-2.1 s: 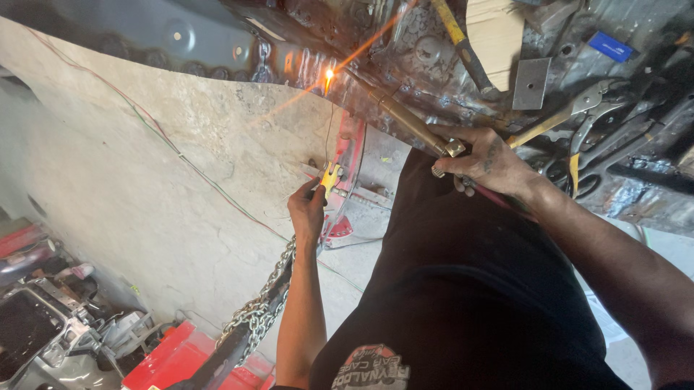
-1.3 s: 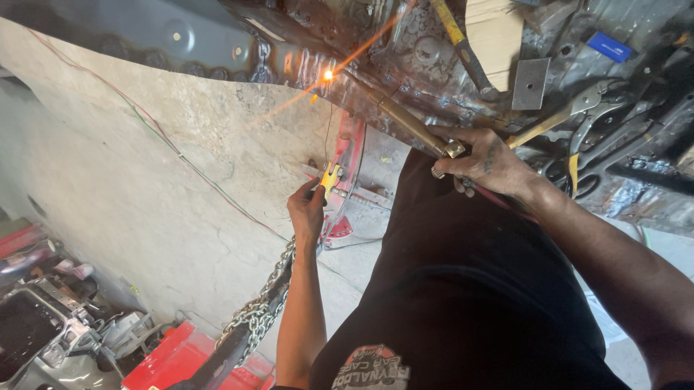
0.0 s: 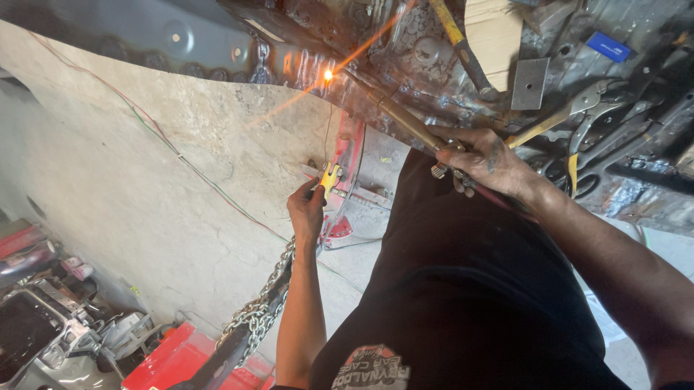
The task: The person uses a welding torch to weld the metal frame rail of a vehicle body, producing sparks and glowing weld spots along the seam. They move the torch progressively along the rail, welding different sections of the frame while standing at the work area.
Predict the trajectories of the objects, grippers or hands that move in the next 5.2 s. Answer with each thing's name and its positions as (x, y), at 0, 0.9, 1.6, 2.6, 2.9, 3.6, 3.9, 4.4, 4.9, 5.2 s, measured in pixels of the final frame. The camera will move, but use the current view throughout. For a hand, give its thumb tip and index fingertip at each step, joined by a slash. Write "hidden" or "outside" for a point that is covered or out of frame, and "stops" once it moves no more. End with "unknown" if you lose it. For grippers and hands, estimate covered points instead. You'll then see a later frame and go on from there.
brass gas welding torch: (410, 121) (408, 121) (406, 123) (404, 128) (401, 130) (396, 132) (395, 132) (389, 134) stops
thin filler wire: (325, 141) (324, 140) (323, 141) (323, 144) (321, 146) (317, 147) (316, 147) (313, 148) stops
right hand: (438, 153)/(436, 130) (434, 152)/(433, 129) (432, 154)/(430, 131) (429, 160)/(427, 135) (427, 162)/(425, 139) (422, 163)/(420, 139) (419, 164)/(417, 139) (414, 165)/(412, 140) stops

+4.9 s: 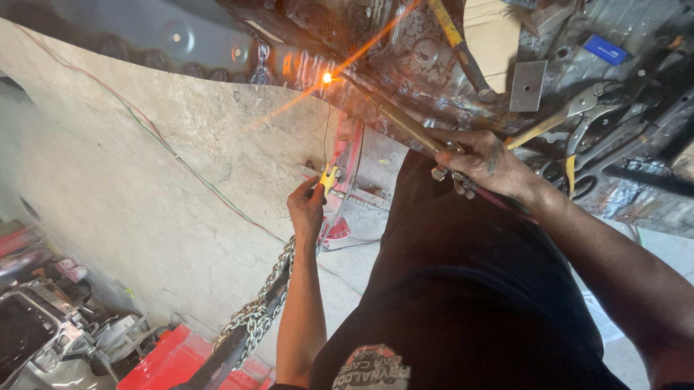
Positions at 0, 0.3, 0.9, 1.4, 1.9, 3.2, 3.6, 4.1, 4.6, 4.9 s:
brass gas welding torch: (410, 124) (409, 125) (406, 126) (404, 130) (401, 133) (394, 139) (392, 140) (386, 143) (376, 144) (397, 134)
thin filler wire: (324, 141) (324, 142) (322, 143) (322, 145) (321, 148) (318, 150) (315, 151) (313, 153) (308, 154) (323, 160)
left hand: (320, 185)/(319, 178) (321, 187)/(319, 178) (318, 186)/(317, 178) (318, 189)/(317, 181) (317, 189)/(315, 181) (314, 192)/(312, 184) (312, 192)/(311, 184) (309, 193)/(308, 185) (304, 194)/(304, 185) (320, 199)/(319, 191)
right hand: (438, 155)/(433, 132) (436, 158)/(433, 133) (434, 160)/(430, 135) (431, 162)/(428, 138) (426, 164)/(424, 140) (419, 170)/(417, 145) (418, 172)/(416, 146) (410, 174)/(410, 149) (400, 178)/(399, 153) (429, 162)/(421, 135)

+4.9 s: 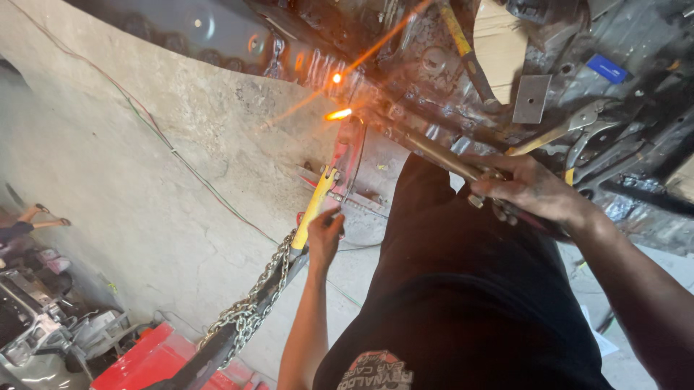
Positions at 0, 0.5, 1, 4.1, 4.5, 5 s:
brass gas welding torch: (439, 154) (423, 185) (409, 195) hidden (440, 121) (423, 113)
thin filler wire: (347, 173) (336, 202) (337, 199) hidden (311, 147) (327, 142)
left hand: (342, 214)/(341, 205) (343, 230)/(344, 225) (346, 224)/(352, 217) (341, 190)/(344, 183) (326, 205)/(327, 199) (341, 190)/(343, 191)
right hand: (476, 185)/(463, 155) (460, 225)/(449, 186) (431, 240)/(437, 196) unknown

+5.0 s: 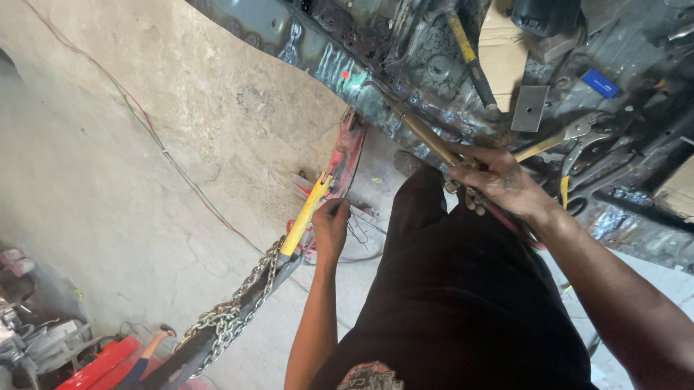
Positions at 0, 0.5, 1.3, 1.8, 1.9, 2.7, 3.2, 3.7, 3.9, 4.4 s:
brass gas welding torch: (428, 136) (424, 135) (414, 124) stops
thin filler wire: (337, 157) (331, 129) (337, 135) (329, 135) stops
left hand: (346, 201)/(347, 203) (347, 186)/(350, 183) (357, 183)/(361, 184) (348, 182)/(353, 184) (348, 183)/(352, 184) stops
right hand: (454, 175)/(450, 149) (454, 178)/(449, 152) (440, 160)/(433, 134) stops

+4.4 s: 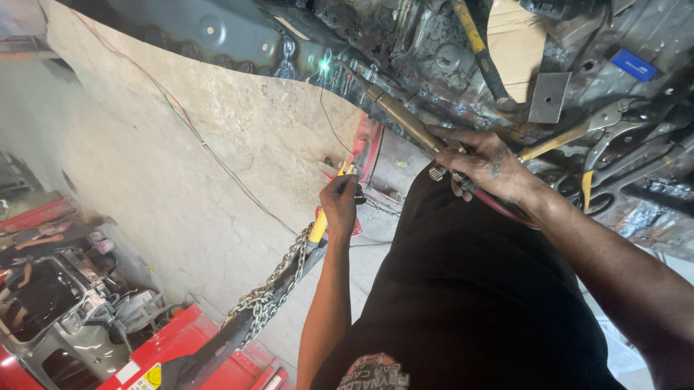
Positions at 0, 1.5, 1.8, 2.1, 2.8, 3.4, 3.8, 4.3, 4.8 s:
brass gas welding torch: (410, 122) (403, 160) (413, 154) (416, 155) (451, 150) (505, 171) (500, 157) (471, 172) (429, 154)
thin filler wire: (333, 131) (361, 142) (358, 96) (391, 105) (434, 109) (397, 130) (379, 139) (361, 149) (343, 139)
left hand: (353, 178)/(358, 177) (357, 176)/(358, 177) (379, 171)/(389, 161) (418, 163)/(422, 156) (452, 176)/(445, 181) (495, 215)/(497, 210) (454, 172)/(465, 182) (357, 193)/(364, 204) (359, 191)/(364, 191)
right hand: (437, 158)/(431, 130) (416, 218)/(424, 176) (420, 236)/(439, 186) (432, 256)/(459, 206) (469, 353)/(468, 349) (465, 270)/(514, 233) (470, 251)/(497, 220) (477, 258)/(486, 228) (441, 213)/(454, 168)

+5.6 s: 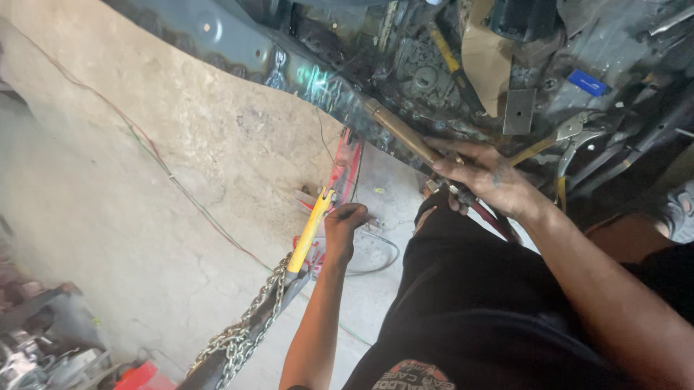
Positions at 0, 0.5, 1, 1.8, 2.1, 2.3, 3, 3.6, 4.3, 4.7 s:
brass gas welding torch: (403, 132) (398, 136) (395, 145) (389, 154) stops
thin filler wire: (329, 154) (326, 154) (317, 148) (308, 148) (307, 146) stops
left hand: (361, 209)/(363, 206) (349, 198)/(348, 198) (324, 190)/(325, 190) (309, 190)/(309, 190) (308, 189)/(308, 189) stops
right hand: (435, 167)/(428, 144) (425, 167)/(417, 148) (420, 178)/(411, 160) (407, 188)/(402, 163) (407, 190)/(402, 166) (407, 190)/(403, 167) (401, 203)/(403, 167) (404, 192)/(405, 166) (408, 185)/(403, 165) (409, 184)/(403, 165)

